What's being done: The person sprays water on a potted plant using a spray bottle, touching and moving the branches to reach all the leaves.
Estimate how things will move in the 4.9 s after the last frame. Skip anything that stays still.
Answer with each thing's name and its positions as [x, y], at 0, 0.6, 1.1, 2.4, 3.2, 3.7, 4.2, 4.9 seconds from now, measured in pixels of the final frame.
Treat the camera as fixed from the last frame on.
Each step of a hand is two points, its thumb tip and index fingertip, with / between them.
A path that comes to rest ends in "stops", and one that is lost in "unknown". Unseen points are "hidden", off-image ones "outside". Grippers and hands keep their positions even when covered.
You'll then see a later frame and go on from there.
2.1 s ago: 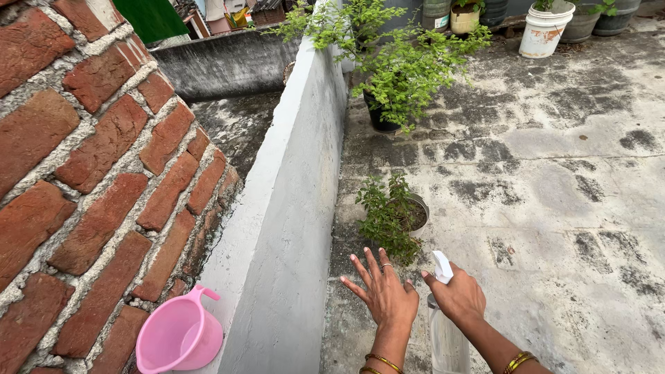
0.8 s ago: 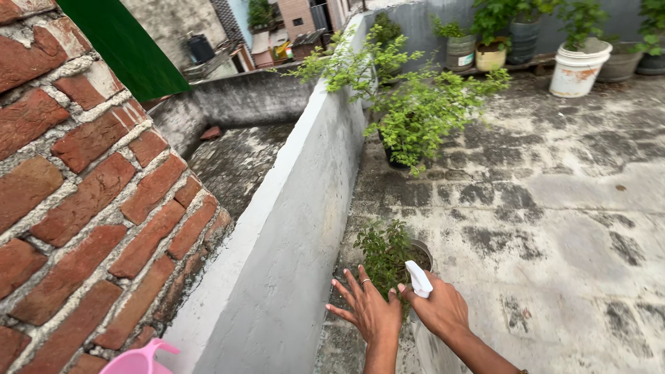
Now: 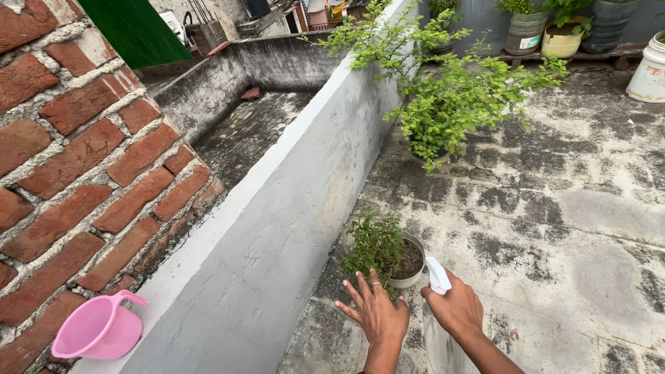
clear spray bottle with white nozzle: [443, 320] [455, 332] [446, 326] [402, 350] [380, 352] [379, 349] [401, 330] [444, 338]
left hand: [402, 304]/[368, 272] [396, 302]/[360, 280] [393, 296]/[356, 275] [355, 318]/[314, 286] [338, 325]/[302, 291] [338, 320]/[307, 293] [354, 312]/[324, 279] [391, 311]/[358, 280]
right hand: [425, 293]/[432, 279] [437, 304]/[439, 281] [423, 296]/[432, 275] [379, 315]/[391, 295] [358, 321]/[371, 300] [354, 314]/[366, 301] [381, 292]/[396, 287] [422, 307]/[432, 289]

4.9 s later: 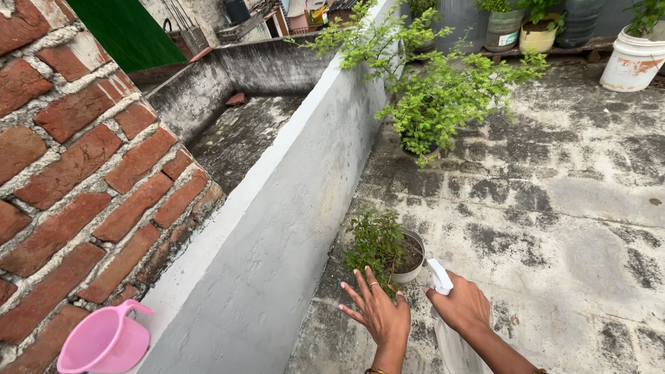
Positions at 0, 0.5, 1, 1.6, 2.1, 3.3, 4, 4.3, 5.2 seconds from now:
clear spray bottle with white nozzle: [451, 320] [460, 314] [450, 286] [438, 246] [423, 239] [472, 164] [466, 154] [464, 149] [484, 142]
left hand: [399, 298]/[364, 270] [406, 292]/[368, 268] [392, 262]/[354, 245] [385, 235]/[353, 228] [374, 233]/[342, 227] [433, 155]/[408, 153] [431, 134]/[414, 132] [429, 131]/[412, 128] [453, 124]/[432, 117]
right hand: [428, 292]/[436, 274] [433, 286]/[441, 270] [428, 265]/[436, 256] [414, 232]/[425, 234] [397, 224]/[408, 226] [456, 152]/[460, 152] [455, 138]/[465, 139] [454, 132]/[463, 130] [472, 123]/[480, 128]

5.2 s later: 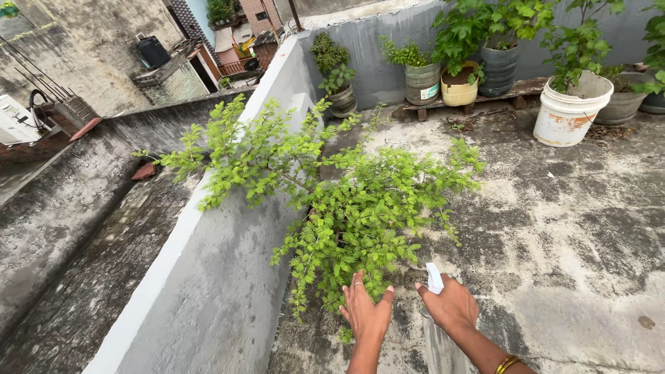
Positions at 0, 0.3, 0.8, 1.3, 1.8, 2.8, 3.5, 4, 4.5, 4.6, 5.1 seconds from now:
clear spray bottle with white nozzle: [443, 322] [444, 321] [434, 317] [429, 301] [435, 298] [401, 307] [343, 320] [345, 319] [327, 337] [323, 342] [318, 348]
left hand: [391, 292]/[358, 272] [390, 291]/[358, 272] [386, 289]/[349, 271] [386, 284]/[347, 267] [390, 283]/[350, 266] [403, 294]/[385, 274] [336, 274]/[331, 283] [343, 284]/[335, 290] [318, 299]/[310, 306] [313, 302]/[305, 306] [309, 306]/[299, 309]
right hand: [419, 287]/[433, 287] [422, 288]/[435, 289] [409, 286]/[419, 287] [408, 263]/[421, 260] [412, 266]/[430, 266] [368, 273]/[392, 255] [378, 259]/[379, 237] [380, 276]/[369, 251] [347, 292]/[341, 255] [343, 294]/[336, 257] [335, 304]/[329, 272]

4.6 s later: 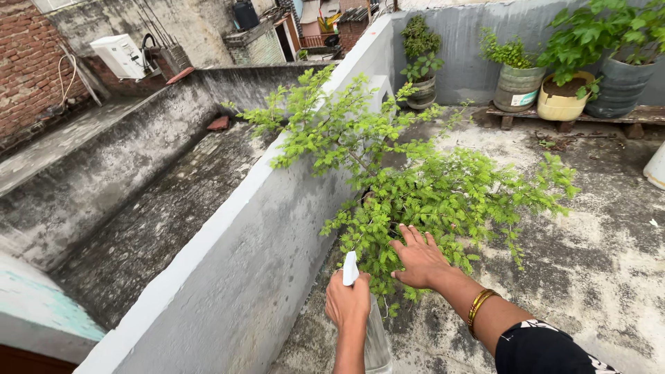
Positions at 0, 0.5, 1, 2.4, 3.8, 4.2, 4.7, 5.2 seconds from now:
clear spray bottle with white nozzle: [367, 315] [361, 319] [360, 321] [337, 351] [368, 345] [390, 350] [397, 362] outside
left hand: [365, 275]/[355, 277] [362, 277]/[350, 278] [361, 277]/[348, 278] [337, 307]/[327, 311] [374, 299]/[362, 299] [392, 304]/[380, 300] [399, 320]/[381, 320] [395, 355]/[378, 354]
right hand: [394, 276]/[394, 239] [385, 284]/[384, 252] [372, 290]/[380, 252] [363, 324]/[371, 285] [409, 323]/[414, 289] [423, 324]/[429, 294] [420, 321]/[423, 281] [412, 324]/[416, 294]

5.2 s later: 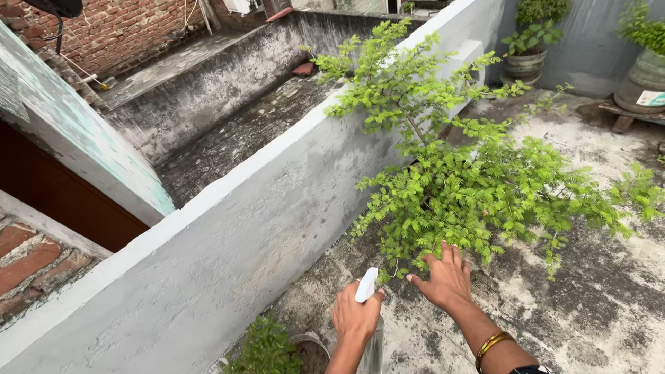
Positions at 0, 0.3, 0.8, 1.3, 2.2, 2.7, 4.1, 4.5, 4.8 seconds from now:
clear spray bottle with white nozzle: [368, 324] [353, 326] [334, 329] [325, 335] [337, 341] [349, 342] [434, 321] [458, 310] [464, 300]
left hand: [380, 296]/[369, 293] [364, 295]/[344, 286] [345, 295]/[329, 280] [338, 304]/[332, 298] [345, 319]/[341, 310] [374, 312]/[364, 310] [463, 296]/[447, 291] [485, 282]/[467, 281] [490, 278]/[471, 279]
right hand: [409, 280]/[424, 258] [398, 286]/[418, 263] [386, 302]/[407, 278] [370, 305]/[392, 278] [383, 316]/[407, 284] [396, 318]/[421, 285] [483, 293]/[511, 274] [508, 281]/[537, 258] [514, 273]/[545, 251]

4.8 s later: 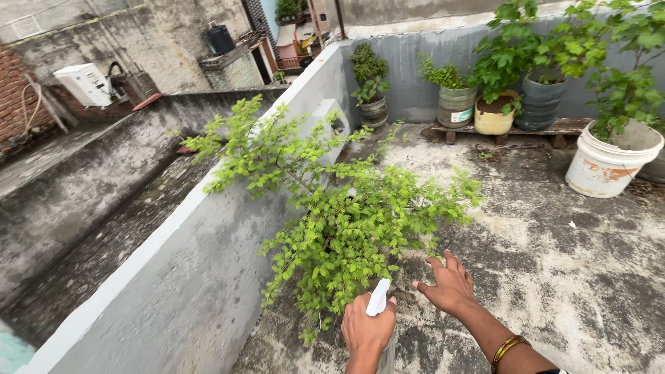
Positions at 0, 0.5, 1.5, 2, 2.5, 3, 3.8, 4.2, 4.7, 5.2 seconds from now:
clear spray bottle with white nozzle: [380, 330] [383, 288] [374, 244] [375, 229] [391, 224] [400, 234] [379, 253] [375, 251] [374, 265] [388, 283]
left hand: [393, 300]/[381, 307] [400, 267]/[388, 270] [395, 228]/[384, 218] [395, 211]/[385, 209] [407, 205]/[396, 212] [423, 208]/[411, 216] [390, 225]/[378, 228] [379, 224]/[371, 231] [379, 235]/[361, 238] [398, 253]/[380, 257]
right hand: [413, 285]/[429, 257] [426, 264]/[444, 242] [420, 231]/[444, 212] [432, 219]/[460, 200] [437, 213]/[461, 195] [453, 212]/[479, 196] [407, 221]/[417, 206] [403, 226]/[414, 206] [404, 234]/[420, 212] [400, 254]/[422, 237]

